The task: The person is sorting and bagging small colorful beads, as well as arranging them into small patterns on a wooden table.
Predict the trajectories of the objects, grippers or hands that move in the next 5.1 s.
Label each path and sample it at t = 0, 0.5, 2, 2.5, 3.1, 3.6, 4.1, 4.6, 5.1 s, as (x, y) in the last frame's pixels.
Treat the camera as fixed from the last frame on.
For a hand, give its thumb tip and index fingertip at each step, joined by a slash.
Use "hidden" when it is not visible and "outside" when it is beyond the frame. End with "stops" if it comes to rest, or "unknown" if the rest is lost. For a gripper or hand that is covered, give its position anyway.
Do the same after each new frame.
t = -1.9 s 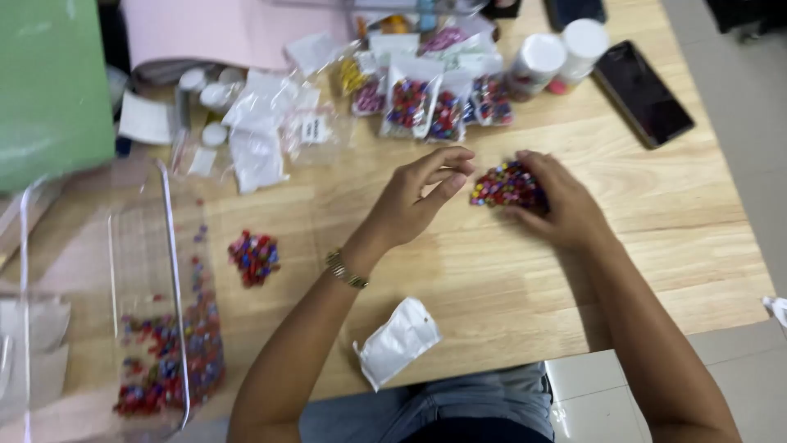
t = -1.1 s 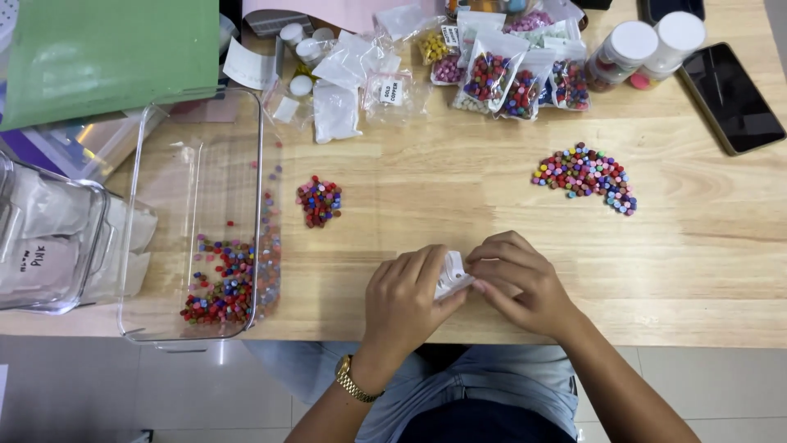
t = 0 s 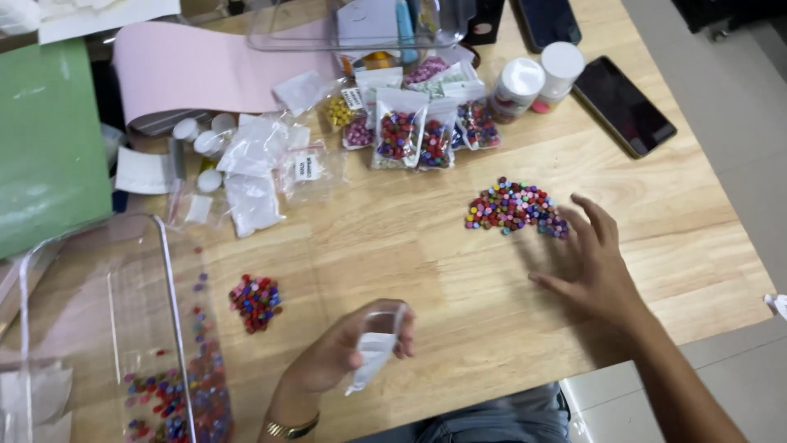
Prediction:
small white-backed zip bag: (374, 349) (389, 299) (446, 226) (444, 224) stops
pile of multicolored beads: (515, 208) (489, 213) (486, 190) (485, 188) (476, 193) (461, 206) (529, 193) stops
left hand: (357, 362)/(411, 321) (386, 321)/(413, 273) (471, 242)/(443, 196) (470, 240)/(440, 198) (471, 241)/(438, 197) (472, 241)/(437, 195) (471, 240)/(440, 195) (456, 237)/(425, 192) (465, 238)/(432, 193)
right hand: (532, 279)/(557, 210) (479, 239)/(465, 207) (489, 146)/(487, 174) (494, 152)/(481, 169) (480, 148)/(471, 138) (461, 177)/(485, 132) (496, 159)/(476, 133) (450, 236)/(461, 212) (454, 222)/(452, 210)

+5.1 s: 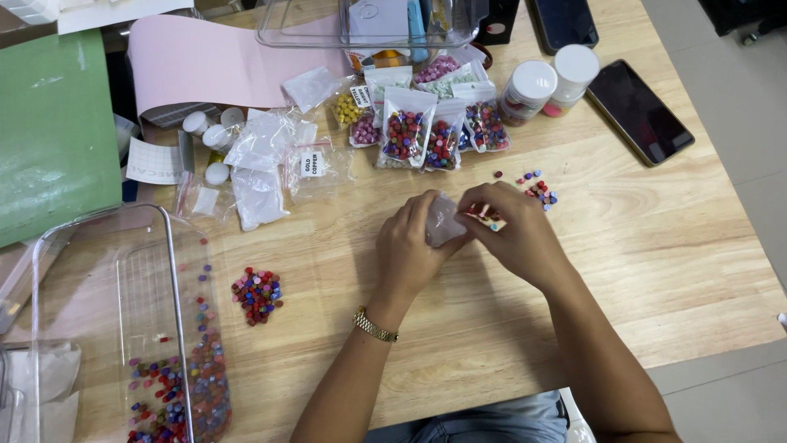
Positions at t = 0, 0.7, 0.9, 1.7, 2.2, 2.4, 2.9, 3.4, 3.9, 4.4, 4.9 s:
small white-backed zip bag: (443, 220) (412, 239) (414, 240) (421, 241) (419, 240) (424, 237) (446, 226) (442, 226) (441, 226) (441, 227) (418, 231)
pile of multicolored beads: (536, 192) (502, 213) (482, 216) (462, 202) (482, 207) (489, 212) (488, 191) (480, 191) (473, 192) (469, 202) (491, 214)
left hand: (470, 237)/(439, 191) (444, 254)/(407, 207) (445, 256)/(408, 208) (449, 258)/(418, 211) (444, 255)/(413, 209) (448, 251)/(417, 208) (462, 241)/(439, 197) (466, 242)/(436, 198) (466, 243)/(438, 199) (467, 242)/(436, 198) (450, 249)/(410, 206)
right hand: (459, 220)/(457, 208) (487, 239)/(503, 164) (463, 251)/(469, 178) (466, 197)/(479, 203) (496, 166)/(508, 194) (516, 140)/(507, 170) (495, 143)/(489, 173) (492, 148)/(480, 170) (484, 145)/(468, 170) (491, 153)/(466, 140) (542, 157)/(531, 132)

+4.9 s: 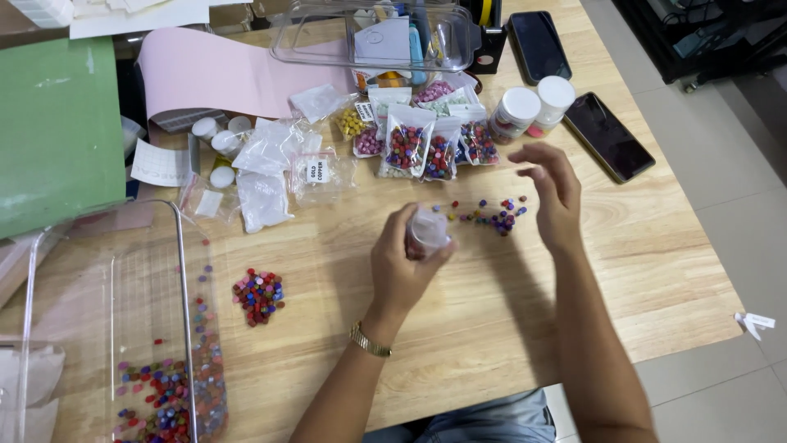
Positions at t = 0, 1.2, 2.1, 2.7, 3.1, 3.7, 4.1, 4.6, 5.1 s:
small white-backed zip bag: (427, 231) (423, 237) (434, 243) (435, 242) (435, 242) (421, 238) (406, 232) stops
pile of multicolored beads: (494, 215) hidden (466, 210) (453, 224) (435, 235) (409, 251) (395, 245) stops
left hand: (457, 248)/(420, 209) (451, 250)/(415, 209) (453, 259)/(429, 215) (454, 260)/(428, 218) (455, 259)/(428, 215) (448, 251)/(415, 211) (433, 240)/(397, 204) stops
right hand: (537, 166)/(525, 145) (450, 186)/(477, 208) (484, 157)/(474, 190) (495, 167)/(460, 178) (488, 167)/(458, 183) (445, 358)/(430, 313) (428, 248)/(445, 188) (481, 243)/(453, 236) (469, 227)/(460, 227)

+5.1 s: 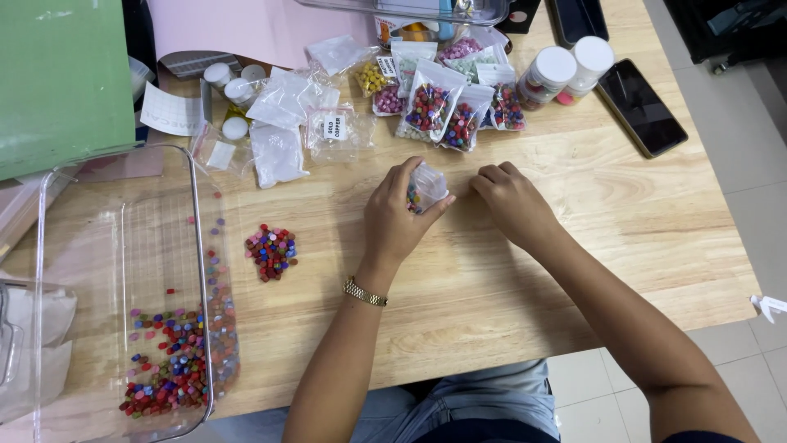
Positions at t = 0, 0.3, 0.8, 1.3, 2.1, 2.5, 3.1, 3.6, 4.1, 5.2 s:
small white-backed zip bag: (425, 188) (426, 190) (425, 194) (424, 195) (420, 192) (420, 176) (450, 173) (391, 190) (423, 195) (422, 195)
left hand: (453, 200)/(421, 158) (454, 201)/(422, 160) (456, 201)/(422, 160) (458, 203)/(423, 161) (456, 198)/(418, 153) (454, 190)/(417, 148) (463, 174)/(445, 132) (399, 195)/(375, 148) (453, 214)/(419, 162) (452, 209)/(416, 164)
right hand: (485, 187)/(475, 187) (467, 180)/(457, 169) (437, 180)/(421, 169) (430, 179)/(412, 168) (417, 165)/(401, 150) (534, 187)/(545, 153) (493, 238)/(484, 197) (473, 210)/(451, 195) (466, 187)/(463, 180) (522, 242)/(496, 227)

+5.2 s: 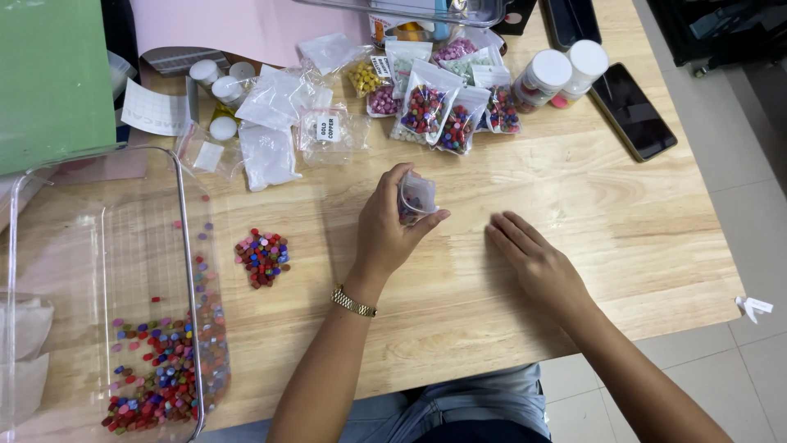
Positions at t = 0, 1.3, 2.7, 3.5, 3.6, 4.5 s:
small white-backed zip bag: (416, 198) (418, 197) (417, 205) (439, 212) (435, 207) (454, 122)
pile of multicolored beads: (409, 209) hidden hidden (436, 228) (432, 224) (452, 119)
left hand: (445, 213)/(409, 167) (440, 216)/(412, 166) (443, 216)/(399, 182) (430, 198)/(418, 208) (428, 202)/(420, 196) (232, 119)/(217, 107)
right hand: (515, 245)/(489, 230) (421, 196)/(409, 194) (424, 213)/(426, 178) (454, 201)/(450, 205) (454, 200)/(457, 174) (470, 107)/(467, 78)

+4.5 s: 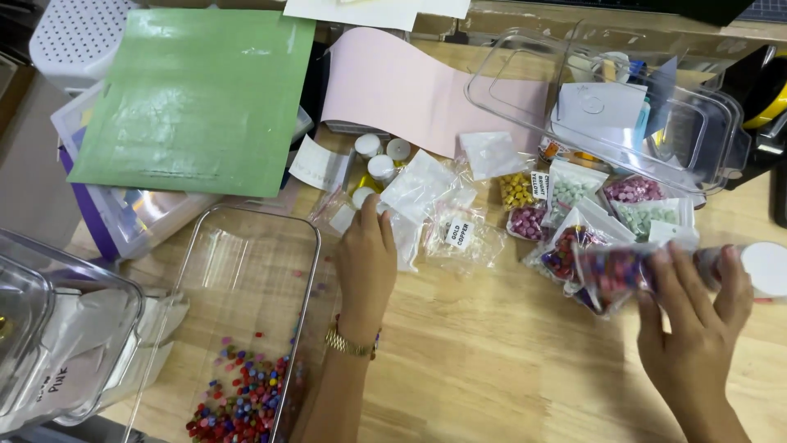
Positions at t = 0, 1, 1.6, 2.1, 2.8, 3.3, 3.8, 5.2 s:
small white-backed zip bag: (611, 273) (641, 243) stops
small white-backed zip bag: (417, 186) (558, 327) outside (552, 369) (674, 395) (706, 411) (671, 440) outside
pile of multicolored beads: (611, 273) (638, 243) stops
left hand: (386, 214)/(377, 198) (498, 355)/(464, 310) outside (558, 436)/(562, 442) (650, 413)/(656, 424) (664, 406)/(679, 416) outside/(691, 430) outside
right hand: (646, 287)/(657, 258) (631, 386)/(679, 304) outside (567, 442)/(579, 431) outside/(689, 435) outside outside outside

